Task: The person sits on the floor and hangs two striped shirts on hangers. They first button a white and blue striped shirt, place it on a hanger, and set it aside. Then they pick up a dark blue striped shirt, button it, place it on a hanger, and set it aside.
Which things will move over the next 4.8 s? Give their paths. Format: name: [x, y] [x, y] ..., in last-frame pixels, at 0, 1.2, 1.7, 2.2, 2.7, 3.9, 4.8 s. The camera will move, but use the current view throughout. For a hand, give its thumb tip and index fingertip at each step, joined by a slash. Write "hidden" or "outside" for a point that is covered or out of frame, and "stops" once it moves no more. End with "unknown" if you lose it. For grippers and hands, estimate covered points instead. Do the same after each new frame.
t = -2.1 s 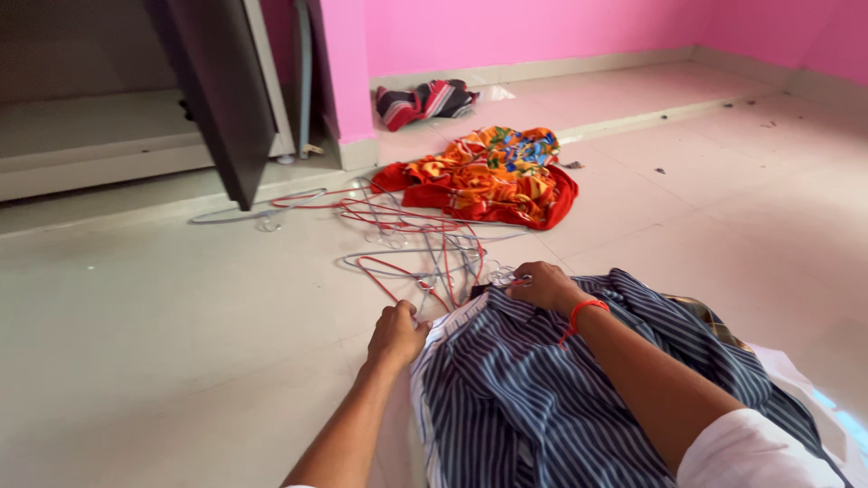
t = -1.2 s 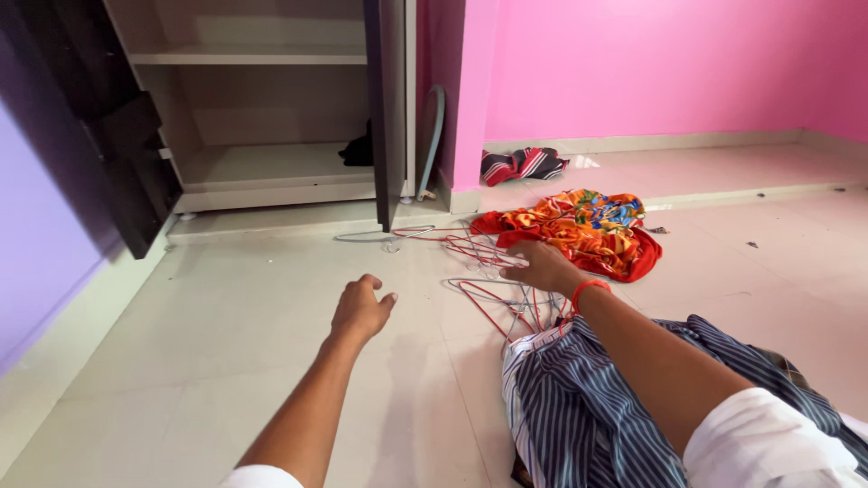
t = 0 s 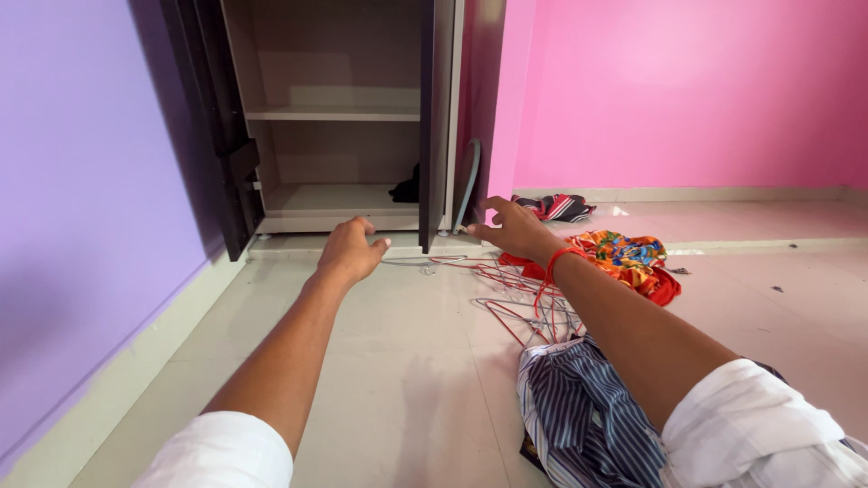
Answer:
left hand: [386, 242]/[369, 231] [385, 217]/[365, 206] [378, 227]/[360, 217] [371, 243]/[353, 234] [375, 280]/[361, 273] [386, 289]/[374, 283] [368, 285]/[354, 279]
right hand: [469, 230]/[487, 205] [435, 227]/[456, 199] [434, 227]/[453, 200] [436, 243]/[452, 219] [457, 261]/[471, 244] [462, 279]/[475, 264] [450, 276]/[464, 256]

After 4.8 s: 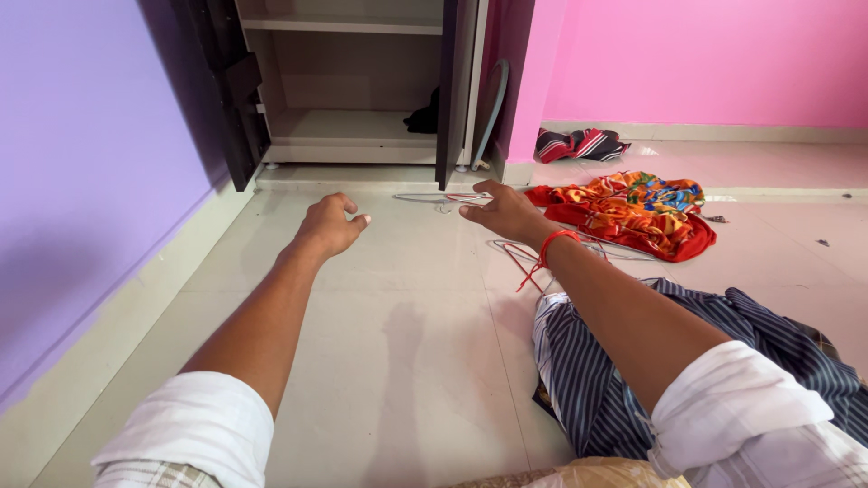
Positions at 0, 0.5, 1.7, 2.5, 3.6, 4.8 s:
left hand: [367, 220]/[351, 212] [340, 238]/[323, 227] [364, 300]/[352, 293] outside [383, 262]/[369, 243] [320, 12]/[297, 2]
right hand: [463, 212]/[481, 189] [439, 226]/[456, 201] [398, 295]/[414, 280] [280, 246]/[301, 222] [387, 256]/[402, 233] outside

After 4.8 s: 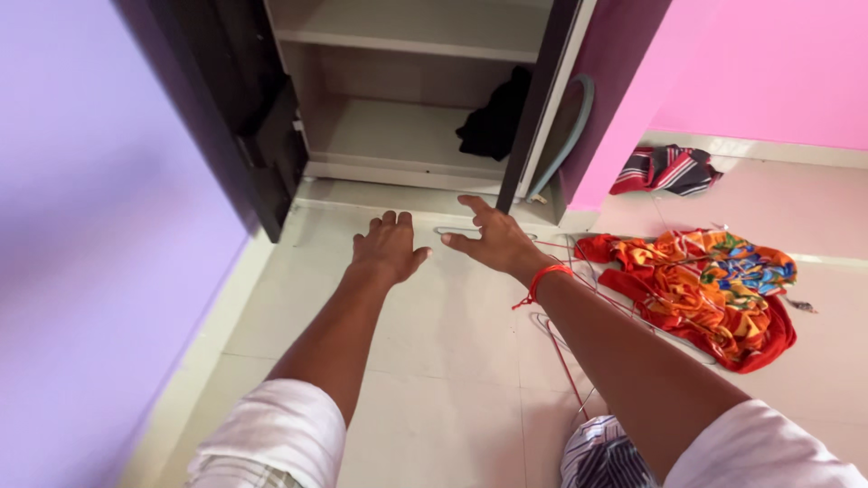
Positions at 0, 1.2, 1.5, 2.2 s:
left hand: [427, 255]/[403, 225] [504, 433]/[412, 321] [606, 455]/[498, 347] [641, 326]/[562, 238]
right hand: [442, 241]/[464, 198] [575, 339]/[592, 198] [734, 396]/[722, 224] [780, 261]/[788, 138]

